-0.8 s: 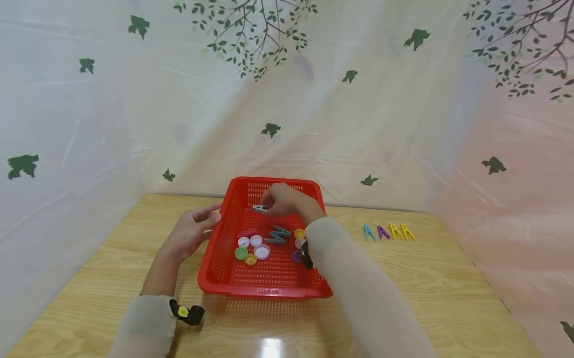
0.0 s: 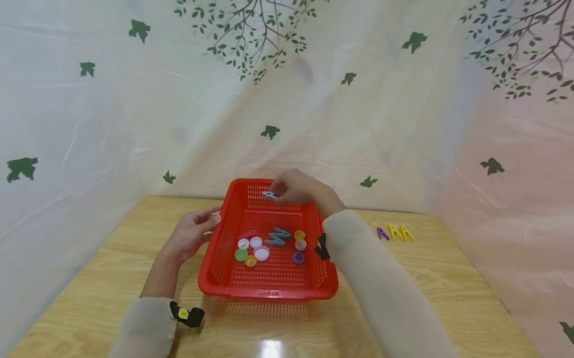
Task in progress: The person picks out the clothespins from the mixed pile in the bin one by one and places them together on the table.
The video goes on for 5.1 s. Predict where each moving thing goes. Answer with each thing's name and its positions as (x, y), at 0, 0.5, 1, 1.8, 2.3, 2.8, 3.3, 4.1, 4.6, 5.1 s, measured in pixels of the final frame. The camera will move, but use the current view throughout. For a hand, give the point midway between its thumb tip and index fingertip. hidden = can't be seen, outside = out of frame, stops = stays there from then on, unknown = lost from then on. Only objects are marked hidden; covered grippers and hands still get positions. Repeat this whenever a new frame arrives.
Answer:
gray clothespin: (270, 196) (291, 191) (314, 194) (344, 202) (358, 213) (372, 223) (386, 238) (410, 253) (417, 252) (416, 253)
right hand: (273, 199) (295, 196) (317, 198) (345, 205) (359, 216) (373, 226) (389, 241) (412, 256) stops

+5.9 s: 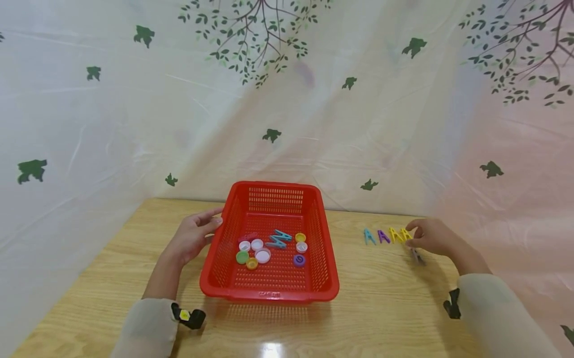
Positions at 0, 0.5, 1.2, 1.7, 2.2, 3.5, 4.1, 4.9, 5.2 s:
right hand: (406, 238) (381, 221) (344, 207) (319, 200) (298, 199) (271, 213) (274, 223) (276, 233) (275, 236)

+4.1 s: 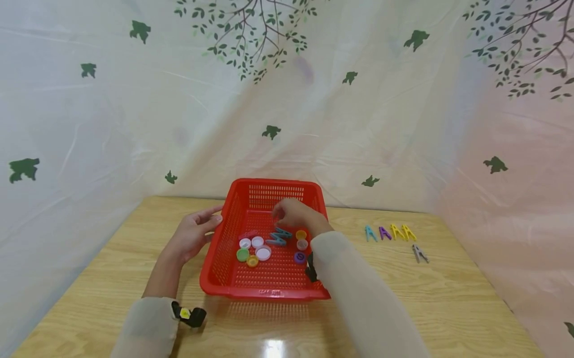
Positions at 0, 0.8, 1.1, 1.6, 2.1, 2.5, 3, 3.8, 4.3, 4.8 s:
teal clothespin: (283, 233) (279, 234) (278, 233) (272, 224) (270, 220) (261, 207) (257, 193) (282, 183) (310, 186) (337, 191)
right hand: (274, 221) (276, 231) (275, 234) (271, 225) (268, 217) (264, 209) (262, 194) (287, 185) (314, 187) (342, 193)

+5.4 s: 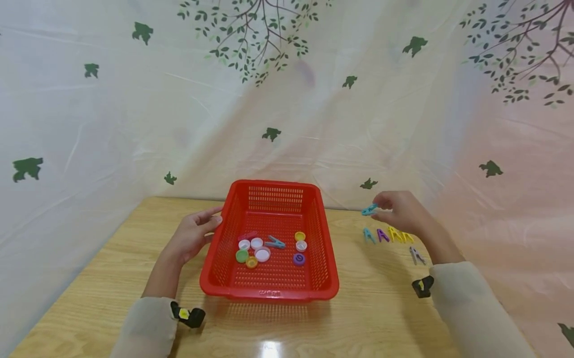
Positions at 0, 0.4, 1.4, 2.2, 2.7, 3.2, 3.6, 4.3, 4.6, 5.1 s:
teal clothespin: (370, 210) (387, 230) (404, 248) (404, 250) stops
right hand: (373, 212) (390, 231) (410, 253) (409, 261) (404, 257) (400, 255) (395, 247) (348, 213) (328, 211) (303, 214)

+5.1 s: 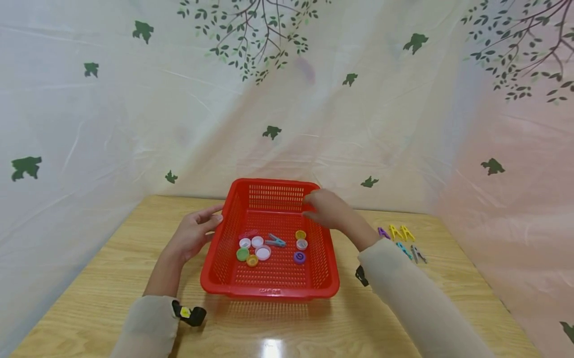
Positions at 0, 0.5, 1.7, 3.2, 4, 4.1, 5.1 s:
right hand: (303, 212) (286, 222) (276, 246) (276, 239) (276, 251) (277, 252) (275, 238)

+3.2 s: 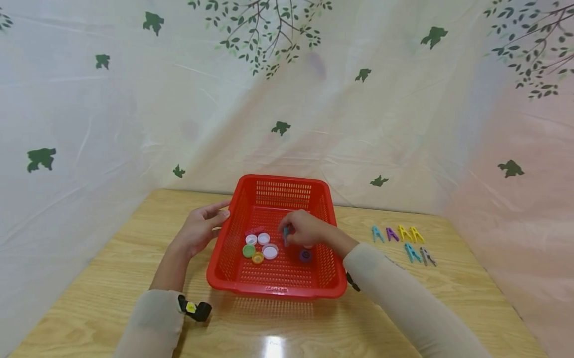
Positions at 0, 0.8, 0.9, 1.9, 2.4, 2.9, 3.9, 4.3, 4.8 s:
light blue clothespin: (286, 235) (285, 246) (285, 246) (282, 232) (288, 219) (308, 210) (364, 216) (379, 225) (388, 235)
right hand: (283, 236) (283, 249) (284, 250) (282, 235) (290, 224) (309, 214) (362, 217) (378, 226) (389, 238)

